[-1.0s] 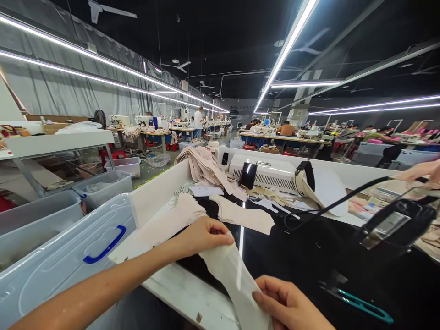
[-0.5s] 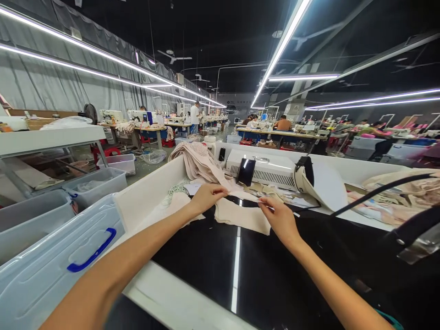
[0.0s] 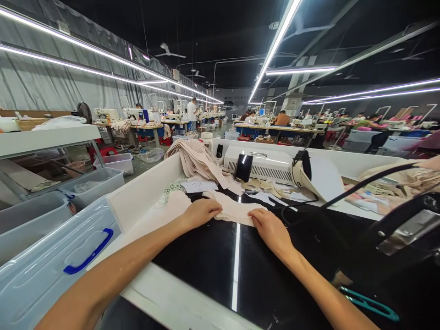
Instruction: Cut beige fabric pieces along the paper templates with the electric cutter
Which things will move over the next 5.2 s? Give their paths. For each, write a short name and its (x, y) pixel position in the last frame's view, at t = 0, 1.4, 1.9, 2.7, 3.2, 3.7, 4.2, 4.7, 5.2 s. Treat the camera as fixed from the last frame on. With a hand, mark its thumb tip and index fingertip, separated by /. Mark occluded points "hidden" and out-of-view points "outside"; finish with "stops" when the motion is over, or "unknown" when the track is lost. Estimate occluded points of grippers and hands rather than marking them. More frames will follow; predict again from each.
beige fabric piece: (164, 212) (166, 219) (210, 268) outside outside (247, 254) (243, 286) (248, 302) (266, 311)
black electric cutter: (399, 237) (399, 237) (399, 237) (399, 237) (399, 237) (399, 237) (399, 237) (399, 237) (380, 224)
left hand: (217, 211)/(223, 213) (170, 197)/(172, 203) (204, 217)/(199, 223) (250, 274)/(222, 281) (256, 288)/(221, 290) (213, 235)/(213, 242) (235, 272)/(234, 274) (241, 285)/(241, 283) (263, 290)/(258, 296)

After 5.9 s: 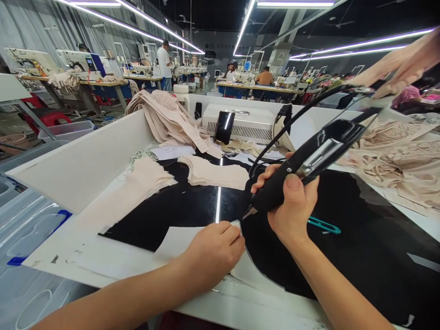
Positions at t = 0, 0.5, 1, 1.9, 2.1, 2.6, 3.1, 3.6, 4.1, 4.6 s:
black electric cutter: (308, 163) (310, 163) (309, 165) (316, 162) (307, 163) (310, 167) (310, 166) (312, 173) (305, 168) (304, 170)
left hand: (233, 241)/(232, 254) (233, 242)/(232, 252) (237, 243)/(234, 250) (235, 241)/(234, 248) (235, 241)/(235, 246) (233, 240)/(232, 247) stops
right hand: (281, 165)/(281, 156) (287, 165)/(277, 151) (282, 171)/(278, 166) (288, 169)/(284, 167) (280, 170)/(277, 169) (284, 174)/(277, 168) (286, 171)/(277, 168) (285, 179)/(279, 173) (282, 171)/(277, 167) (282, 174)/(275, 158)

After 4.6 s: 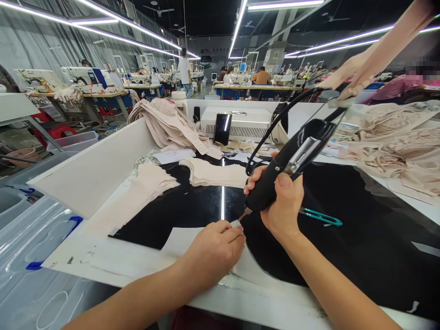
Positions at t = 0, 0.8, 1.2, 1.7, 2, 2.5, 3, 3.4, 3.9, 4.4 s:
beige fabric piece: (240, 264) (240, 266) (240, 267) (240, 267) (241, 267) (242, 266) (242, 266) (241, 266) (233, 256) (188, 228)
black electric cutter: (291, 164) (292, 162) (294, 165) (293, 165) (296, 164) (295, 165) (291, 165) (287, 167) (296, 160) (341, 185)
left hand: (237, 239)/(235, 248) (236, 241)/(237, 248) (235, 241)/(237, 247) (235, 241)/(236, 249) (237, 240)/(237, 246) (237, 242)/(237, 250) (236, 240)/(237, 246) (235, 240)/(236, 245) (229, 235)/(230, 237) (238, 248)/(240, 245)
right hand: (275, 170)/(270, 156) (277, 169)/(272, 164) (276, 172)/(271, 165) (275, 173)/(271, 164) (272, 172)/(271, 167) (270, 172)/(271, 168) (266, 172)/(267, 170) (262, 173)/(265, 172) (260, 172)/(278, 169) (294, 192)/(307, 182)

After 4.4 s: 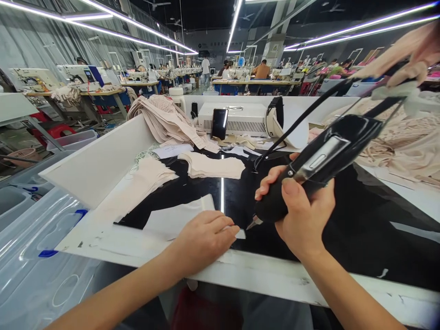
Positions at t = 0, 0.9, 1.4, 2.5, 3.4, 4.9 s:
black electric cutter: (318, 167) (311, 169) (322, 171) (324, 173) (320, 168) (319, 179)
left hand: (233, 232)/(236, 231) (238, 238)/(240, 236) (238, 238)/(240, 237) (225, 239)/(230, 239) stops
right hand: (277, 174)/(292, 167) (271, 179)/(286, 168) (278, 182)/(291, 174) (279, 179)/(294, 172) (274, 175)/(292, 166) (274, 188)/(288, 183)

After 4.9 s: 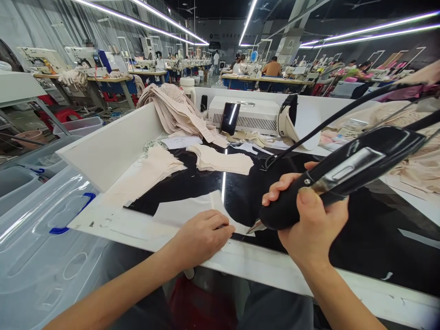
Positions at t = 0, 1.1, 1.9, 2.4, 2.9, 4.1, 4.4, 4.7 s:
beige fabric piece: (195, 209) (217, 218) (198, 230) (199, 231) (199, 233) (212, 232) (217, 220) (216, 222)
black electric cutter: (340, 176) (321, 157) (289, 161) (294, 158) (290, 160) (308, 164) (309, 158) (312, 162)
left hand: (231, 229)/(232, 233) (216, 225)/(217, 232) (220, 227)/(230, 209) (220, 226)/(226, 216) (223, 228)/(229, 217) (223, 220)/(220, 213) (209, 221)/(213, 227) (202, 214)/(215, 216)
right hand: (291, 182)/(302, 180) (288, 157)/(293, 160) (261, 159)/(270, 163) (264, 158)/(271, 162) (261, 162)/(271, 166) (269, 172)/(280, 166) (265, 167)/(278, 162) (267, 171)/(279, 167)

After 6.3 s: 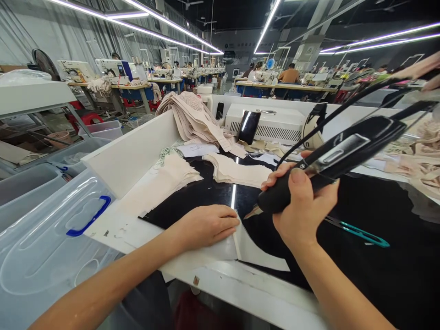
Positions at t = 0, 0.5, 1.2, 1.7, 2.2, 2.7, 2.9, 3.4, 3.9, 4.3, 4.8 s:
beige fabric piece: (227, 248) (227, 249) (226, 247) (230, 248) (227, 248) (228, 248) (229, 248) (233, 248) (232, 247) (232, 247) (221, 223)
black electric cutter: (330, 162) (318, 162) (329, 170) (352, 176) (332, 178) (346, 185) (344, 187) (404, 200) (343, 186) (339, 185) (409, 211)
left hand: (234, 228)/(239, 224) (235, 229)/(240, 226) (236, 227)/(239, 226) (242, 238)/(239, 235) (236, 240)/(239, 237) (234, 239)/(239, 237) (233, 238)/(239, 236) (241, 241)/(240, 240) (239, 243)/(237, 243) (238, 243)/(237, 244) (251, 251)/(246, 252)
right hand: (287, 164)/(300, 162) (277, 165)/(289, 163) (286, 172)/(295, 170) (303, 180)/(305, 174) (290, 181)/(296, 174) (300, 188)/(308, 183) (296, 187)/(303, 186) (337, 201)/(349, 186) (297, 188)/(298, 187) (296, 186)/(299, 187) (337, 210)/(348, 192)

